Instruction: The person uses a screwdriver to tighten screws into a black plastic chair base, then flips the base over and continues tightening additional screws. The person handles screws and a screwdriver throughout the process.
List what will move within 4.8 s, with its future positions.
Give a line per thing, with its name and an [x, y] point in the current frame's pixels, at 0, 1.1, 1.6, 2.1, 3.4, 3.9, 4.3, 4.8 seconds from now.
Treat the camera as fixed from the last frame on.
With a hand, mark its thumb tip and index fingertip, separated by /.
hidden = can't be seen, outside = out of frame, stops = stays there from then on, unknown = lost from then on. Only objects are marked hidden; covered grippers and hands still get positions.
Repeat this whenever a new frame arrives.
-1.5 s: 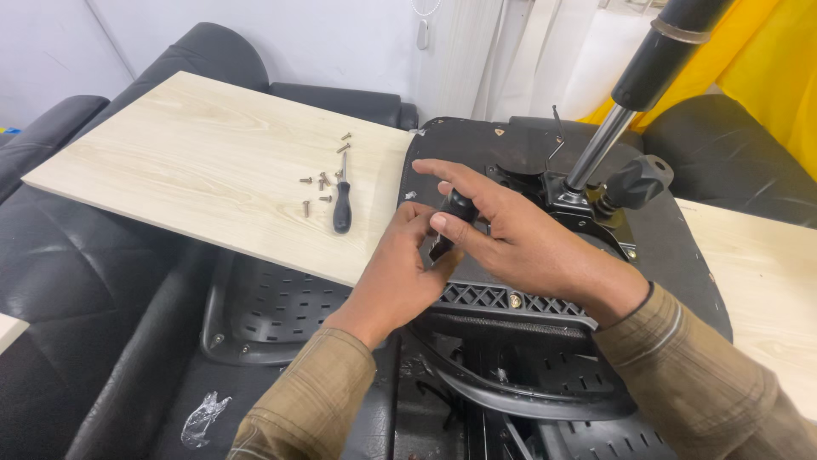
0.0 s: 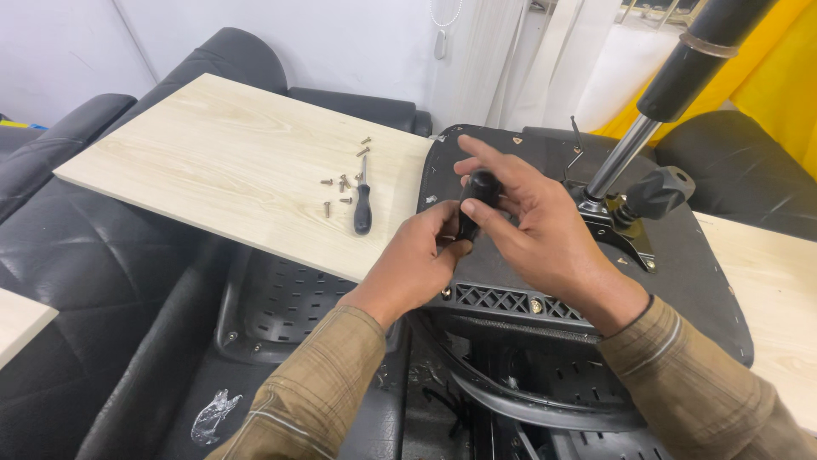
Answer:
large black-handled screwdriver: [470, 224] [469, 217] [472, 218] [474, 219] [479, 221] [477, 221] [534, 224] [550, 237]
left hand: [472, 245]/[470, 222] [477, 243]/[474, 218] [480, 240]/[480, 214] [478, 247]/[463, 229] [446, 295]/[447, 280] [454, 300]/[439, 284] [443, 302]/[439, 288] [442, 300]/[442, 294]
right hand: [466, 206]/[459, 138] [477, 210]/[466, 159] [486, 207]/[470, 152] [471, 206]/[470, 152] [488, 210]/[476, 150] [467, 216]/[479, 152] [543, 214]/[566, 158] [557, 232]/[584, 178]

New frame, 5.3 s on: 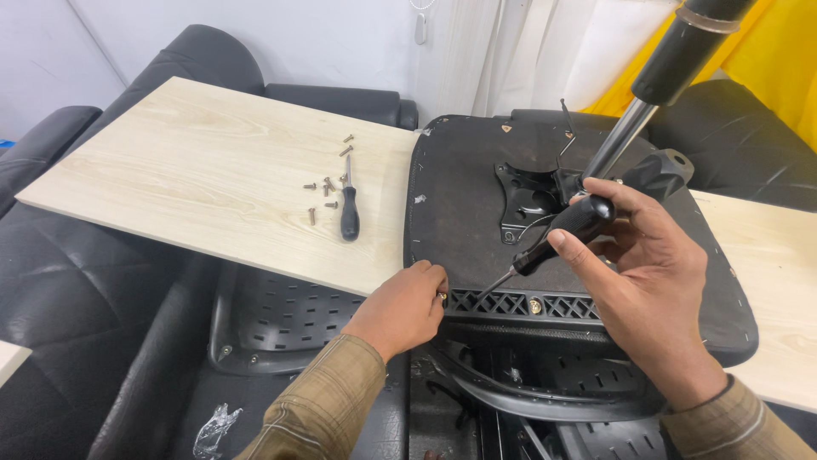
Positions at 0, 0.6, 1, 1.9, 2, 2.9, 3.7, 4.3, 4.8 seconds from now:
large black-handled screwdriver: [549, 245] [578, 251] [570, 251] [559, 252] [558, 250] [594, 246] [605, 259] [616, 258] [593, 262]
left hand: [440, 296]/[441, 291] [443, 300]/[438, 284] [444, 298]/[443, 288] [453, 297]/[431, 291] [451, 302]/[436, 280] [447, 294]/[442, 291] [448, 302]/[425, 296] [448, 307]/[432, 296] [442, 309]/[431, 300]
right hand: [560, 239]/[587, 182] [590, 244]/[622, 188] [580, 249]/[613, 191] [571, 246]/[601, 188] [570, 246]/[601, 187] [609, 244]/[644, 184] [615, 253]/[631, 195] [622, 218]/[639, 222] [605, 190]/[640, 236]

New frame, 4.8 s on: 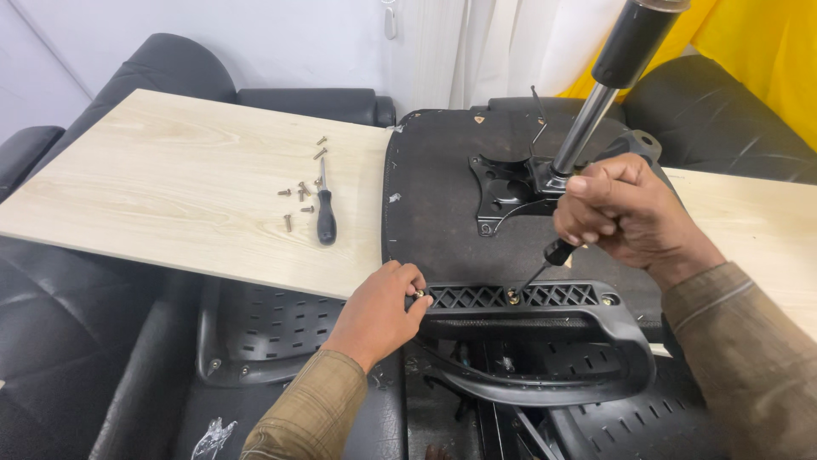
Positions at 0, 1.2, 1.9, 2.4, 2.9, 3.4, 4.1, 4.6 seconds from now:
large black-handled screwdriver: [566, 244] [553, 232] [570, 247] [548, 224] [539, 207] [485, 225] [477, 229] [451, 207]
left hand: [428, 302]/[416, 294] [429, 297]/[414, 297] [433, 296]/[430, 293] [431, 293]/[423, 293] [433, 291]/[414, 291] [437, 293]/[413, 286] [432, 290]/[428, 282] [432, 291]/[425, 285]
right hand: [572, 173]/[608, 215] [552, 207]/[566, 201] [554, 191]/[585, 178] [524, 224]/[530, 201] [529, 191]/[555, 157] [484, 212]/[502, 173] [470, 220]/[485, 177] [435, 190]/[438, 138]

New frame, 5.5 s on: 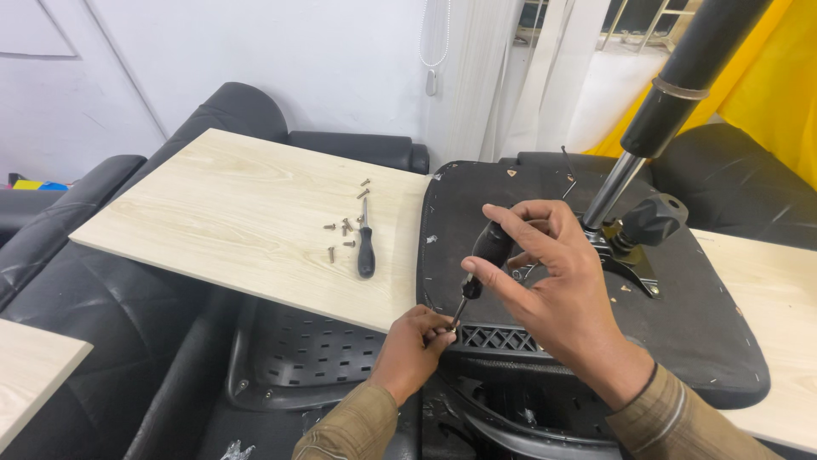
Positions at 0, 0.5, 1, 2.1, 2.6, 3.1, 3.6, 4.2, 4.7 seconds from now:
large black-handled screwdriver: [484, 262] [464, 274] [482, 256] [465, 264] [464, 262] [462, 265] [467, 264] [473, 264] [465, 267]
left hand: [453, 338]/[456, 326] [463, 336]/[448, 329] [454, 338]/[452, 327] [449, 340]/[451, 329] [454, 343]/[445, 335] [455, 345]/[443, 338] [456, 344]/[443, 337] [449, 347]/[450, 333] [460, 345]/[440, 342]
right hand: [474, 265]/[482, 209] [454, 265]/[458, 217] [461, 243]/[465, 196] [459, 244]/[476, 198] [464, 240]/[477, 205] [453, 243]/[472, 211] [477, 241]/[482, 208] [481, 244]/[486, 210] [467, 247]/[471, 210]

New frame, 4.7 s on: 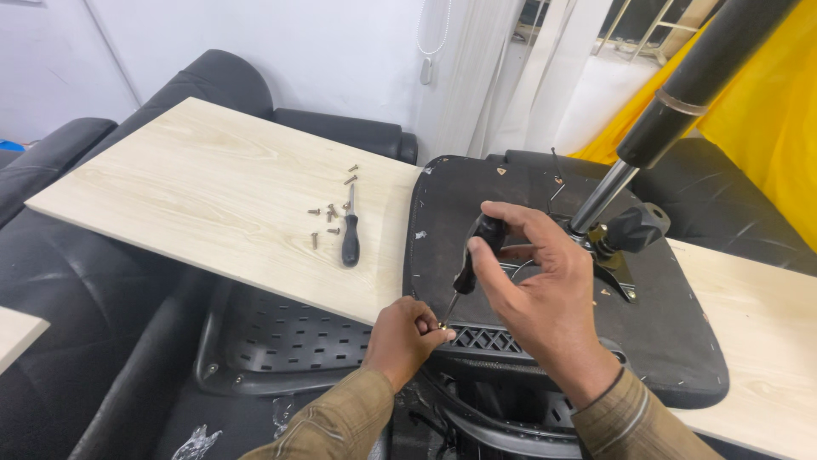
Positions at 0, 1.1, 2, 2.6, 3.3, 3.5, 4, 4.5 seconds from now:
large black-handled screwdriver: [472, 264] [491, 265] [483, 267] [483, 262] [479, 262] stops
right hand: [476, 244]/[482, 207] [497, 246]/[516, 216] [481, 251]/[498, 209] [502, 248]/[508, 207] [482, 252]/[499, 207] [495, 246]/[501, 204] [480, 248]/[499, 207] [475, 253]/[493, 209]

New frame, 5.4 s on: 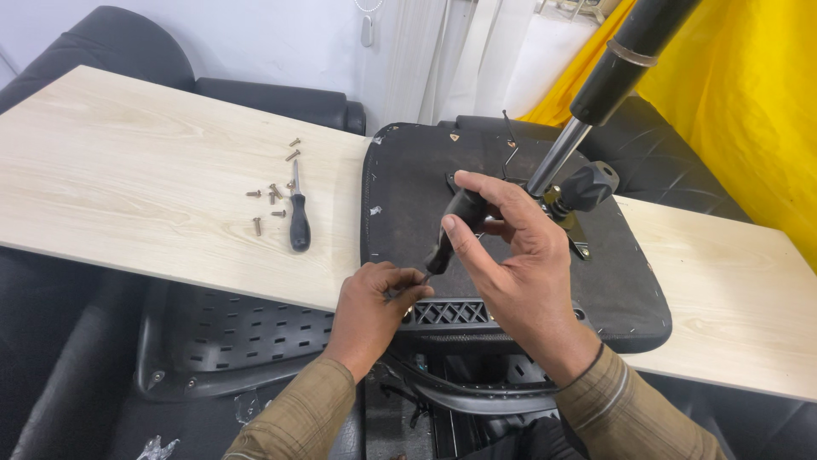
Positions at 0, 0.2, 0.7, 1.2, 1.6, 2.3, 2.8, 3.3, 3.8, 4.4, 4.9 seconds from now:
large black-handled screwdriver: [449, 243] [455, 246] [454, 243] [452, 245] [468, 233] [527, 254] [561, 271] [564, 278] [546, 268] [539, 255] [544, 252]
brass screw: [408, 310] [409, 311] [409, 314] [408, 315] [406, 289] [338, 248] [290, 218] stops
left hand: [427, 291]/[418, 286] [436, 292]/[436, 285] [434, 294]/[425, 285] [418, 311]/[413, 293] [410, 296]/[403, 300] [292, 253]/[273, 240] [466, 317]/[464, 296] [471, 314]/[469, 300] [510, 298]/[515, 288] [515, 292]/[515, 283] [513, 287]/[519, 278]
right hand: [450, 227]/[458, 182] [449, 225]/[457, 179] [443, 232]/[460, 164] [440, 241]/[455, 171] [470, 231]/[496, 161] [534, 249]/[581, 195] [570, 264]/[613, 218] [569, 261]/[596, 241] [585, 200]/[567, 250] [550, 248]/[560, 199] [563, 239]/[573, 200]

